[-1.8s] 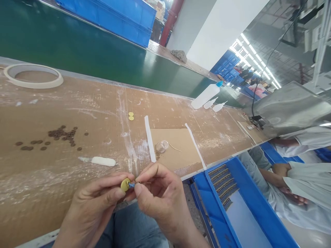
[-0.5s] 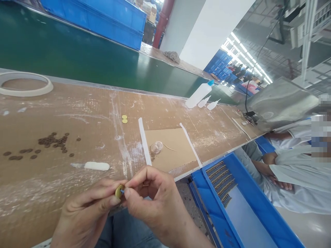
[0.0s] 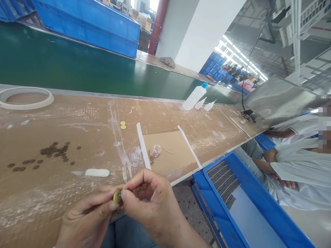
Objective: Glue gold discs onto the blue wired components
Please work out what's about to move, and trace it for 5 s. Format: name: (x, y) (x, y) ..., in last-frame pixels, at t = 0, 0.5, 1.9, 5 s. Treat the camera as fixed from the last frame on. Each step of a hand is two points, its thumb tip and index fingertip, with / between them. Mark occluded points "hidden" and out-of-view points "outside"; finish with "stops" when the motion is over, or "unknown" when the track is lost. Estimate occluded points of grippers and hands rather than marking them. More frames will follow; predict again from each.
gold disc: (117, 196) (114, 196) (150, 215) hidden
small blue figurine component: (121, 196) (117, 196) (149, 234) hidden
left hand: (121, 183)/(118, 179) (119, 198)/(113, 194) unknown
right hand: (114, 200)/(125, 193) (116, 196)/(120, 194) (147, 242)/(157, 212) (147, 187)/(147, 179)

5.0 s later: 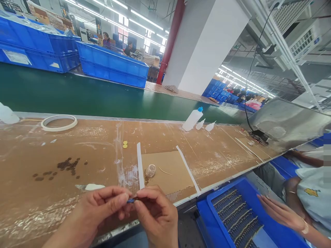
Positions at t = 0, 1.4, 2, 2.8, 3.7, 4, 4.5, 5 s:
gold disc: (125, 146) hidden (116, 190) (119, 201) (116, 204) (116, 202) stops
small blue figurine component: (131, 200) (160, 177) (129, 190) (125, 192) (157, 168) stops
left hand: (128, 186)/(127, 194) (121, 147)/(121, 150) (116, 187)/(118, 189) (119, 205)/(118, 194) (114, 208)/(114, 199) (115, 206)/(114, 197) (113, 206)/(112, 198) (113, 207)/(112, 197)
right hand: (135, 203)/(137, 195) (161, 180)/(160, 176) (133, 195)/(137, 190) (124, 199)/(126, 196) (159, 166)/(159, 165) (158, 166)/(159, 166) stops

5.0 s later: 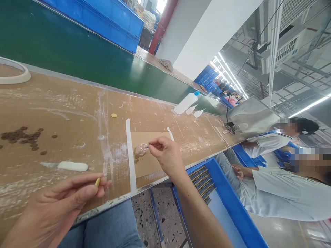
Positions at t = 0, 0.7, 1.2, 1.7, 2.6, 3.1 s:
gold disc: (97, 183) (96, 182) (97, 187) (95, 190) (94, 193) (93, 195)
small blue figurine component: (147, 146) (141, 158) (108, 182) (104, 190) (99, 192) (99, 194)
left hand: (96, 188)/(93, 177) (93, 185)/(93, 176) (99, 187)/(100, 178) (99, 183)/(100, 178) (96, 191)/(97, 186) (97, 192)/(96, 190)
right hand: (149, 146)/(148, 146) (143, 157)/(143, 153) (117, 176)/(114, 178) (104, 182)/(111, 188) (98, 187)/(104, 191) (98, 190)/(104, 191)

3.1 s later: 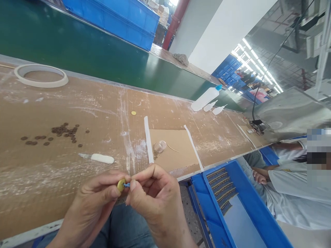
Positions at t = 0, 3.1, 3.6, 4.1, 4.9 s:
gold disc: (121, 185) (137, 190) (138, 195) (132, 183) (128, 183)
small blue figurine component: (127, 185) (136, 203) (139, 209) (132, 191) (136, 182)
right hand: (127, 182)/(131, 183) (132, 199)/(137, 187) (134, 201)/(136, 191) (135, 185)/(131, 183) (147, 172)/(138, 172)

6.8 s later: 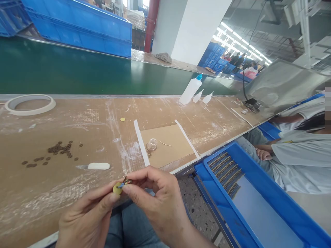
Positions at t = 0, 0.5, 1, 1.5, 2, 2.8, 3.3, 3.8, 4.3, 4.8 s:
gold disc: (117, 189) (117, 191) (118, 191) (118, 188) (120, 191) (117, 189) (120, 194) (121, 193) (124, 192) (129, 194)
small blue figurine component: (125, 183) (124, 185) (125, 184) (123, 183) (126, 187) (116, 202) (116, 207) (118, 204) (122, 202) (135, 192)
left hand: (121, 188)/(112, 183) (124, 191)/(111, 187) (121, 190)/(112, 187) (121, 187)/(117, 182) (124, 191)/(118, 185) (116, 194)/(112, 186) (119, 196)/(111, 190) (120, 196)/(112, 191) (121, 197)/(113, 191) (127, 199)/(122, 188)
right hand: (116, 193)/(123, 180) (115, 190)/(121, 183) (114, 191)/(121, 183) (119, 198)/(125, 176) (117, 203)/(126, 189) (121, 197)/(119, 190) (122, 200)/(122, 193) (120, 200)/(123, 193) (119, 201)/(126, 196) (131, 192)/(132, 196)

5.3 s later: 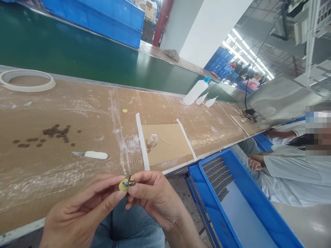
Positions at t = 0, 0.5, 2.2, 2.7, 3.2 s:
gold disc: (124, 186) (124, 187) hidden hidden (127, 192)
small blue figurine component: (130, 183) (130, 184) hidden (129, 189) (123, 206)

